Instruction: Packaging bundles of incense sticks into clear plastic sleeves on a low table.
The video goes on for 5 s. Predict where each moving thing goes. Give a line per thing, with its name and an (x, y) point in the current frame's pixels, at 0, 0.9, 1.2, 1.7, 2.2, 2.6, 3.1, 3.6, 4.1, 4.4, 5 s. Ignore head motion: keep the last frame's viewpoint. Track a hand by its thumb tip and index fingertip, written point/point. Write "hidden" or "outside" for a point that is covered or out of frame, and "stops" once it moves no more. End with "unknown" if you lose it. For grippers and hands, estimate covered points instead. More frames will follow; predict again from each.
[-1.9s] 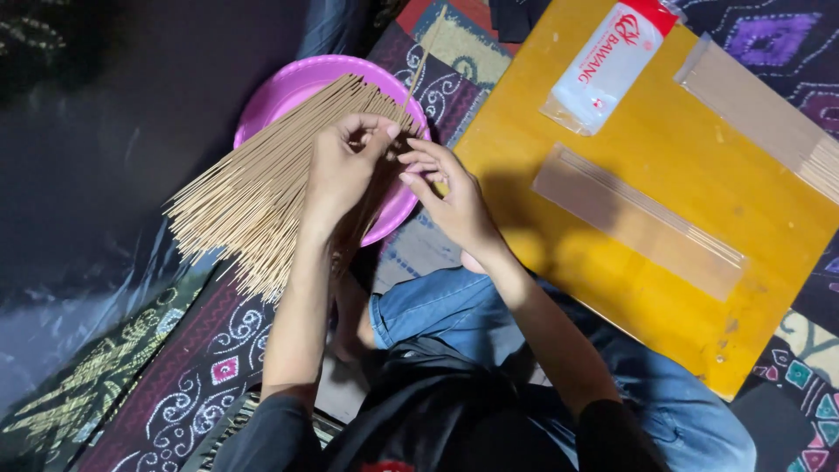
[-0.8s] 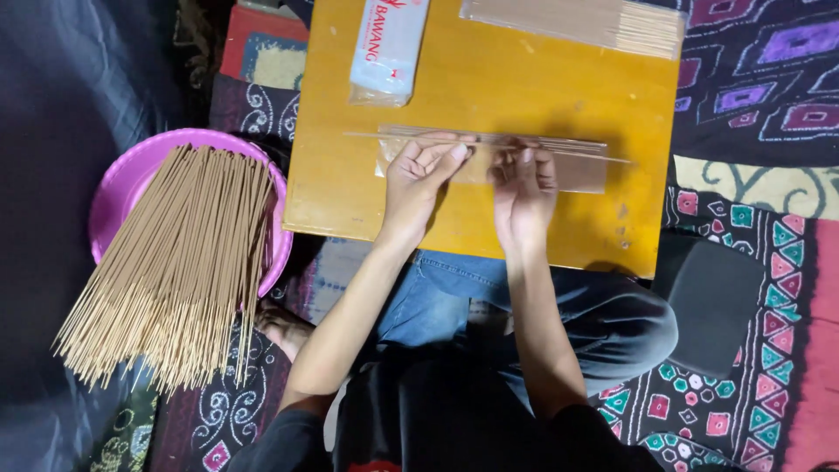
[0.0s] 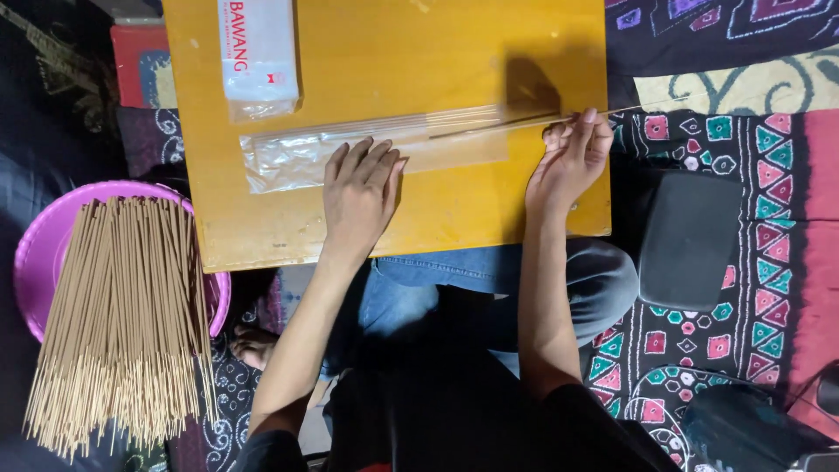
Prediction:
single incense stick: (557, 119) (657, 128) (664, 127) (658, 124) (638, 126) (608, 135) (578, 126) (560, 131) (548, 131) (528, 134) (507, 131)
left hand: (405, 161)/(398, 152) (475, 145)/(468, 130) (476, 153)/(465, 153) (472, 156)/(463, 157) (472, 155)/(460, 157) (470, 154)/(461, 155) (464, 151)/(466, 144) (455, 146)/(469, 138) (467, 154)/(474, 151) stops
right hand: (594, 116)/(589, 116) (558, 129)/(561, 122) (576, 119)/(577, 121) (565, 122)/(566, 124) (560, 123)/(563, 126) (555, 126)/(538, 123) (544, 124)/(537, 130) (531, 130)/(527, 140) (568, 127)/(568, 122) (554, 128)/(553, 134) (551, 128)/(628, 128)

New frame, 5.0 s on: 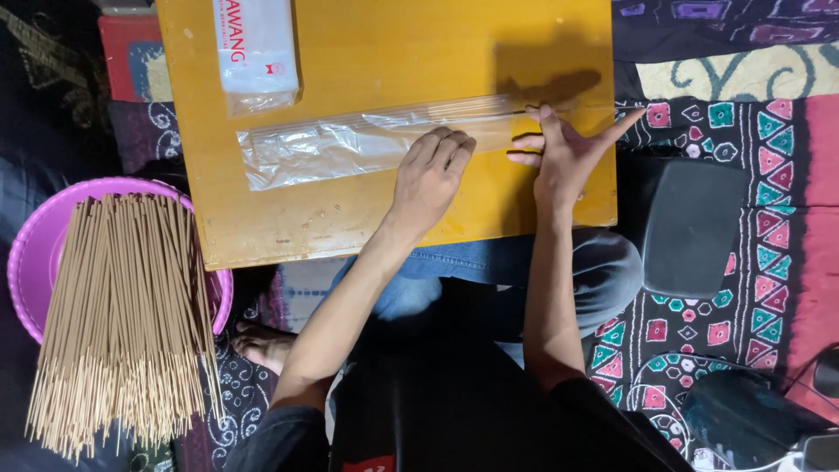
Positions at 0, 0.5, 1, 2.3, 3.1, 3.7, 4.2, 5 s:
single incense stick: (506, 115) (484, 122) (458, 123) (395, 131) (386, 130) hidden hidden hidden
left hand: (464, 142)/(474, 140) (463, 145)/(476, 144) (466, 148)/(475, 146) (467, 154)/(476, 153) (468, 153)/(478, 150) (382, 140)/(381, 134) (385, 139)/(380, 130) (392, 133)/(385, 102)
right hand: (552, 111)/(635, 110) (565, 106)/(539, 114) (580, 113)/(579, 105) (543, 120)/(560, 96) (534, 123)/(549, 102) (412, 144)/(403, 139) (405, 145)/(399, 137) (483, 118)/(525, 84)

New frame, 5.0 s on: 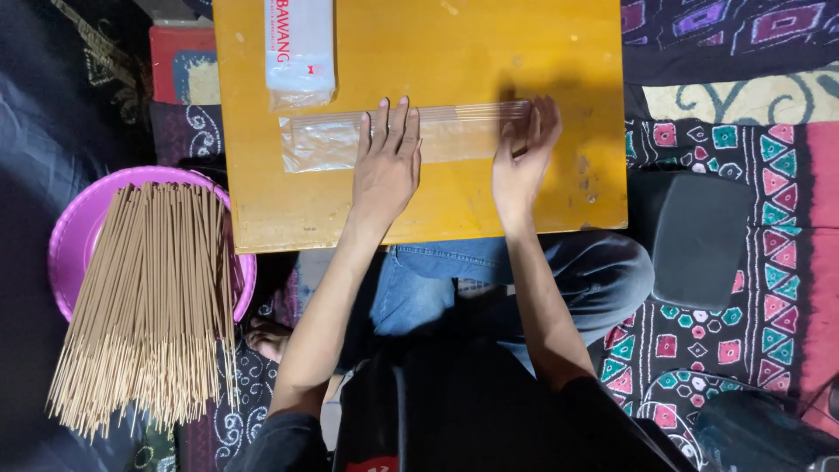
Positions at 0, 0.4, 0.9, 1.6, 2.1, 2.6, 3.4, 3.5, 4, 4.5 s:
left hand: (419, 140)/(415, 110) (418, 140)/(416, 109) (421, 140)/(419, 109) (419, 141)/(417, 111) (420, 141)/(418, 110) (422, 143)/(421, 109) (426, 146)/(424, 107) (428, 149)/(424, 110) (415, 153)/(386, 115) (377, 152)/(356, 116)
right hand: (506, 130)/(548, 100) (511, 134)/(557, 96) (499, 135)/(545, 89) (516, 144)/(556, 106) (503, 132)/(537, 96) (439, 142)/(451, 96) (441, 145)/(443, 108) (441, 147)/(443, 110) (431, 137)/(423, 108) (432, 137)/(423, 106)

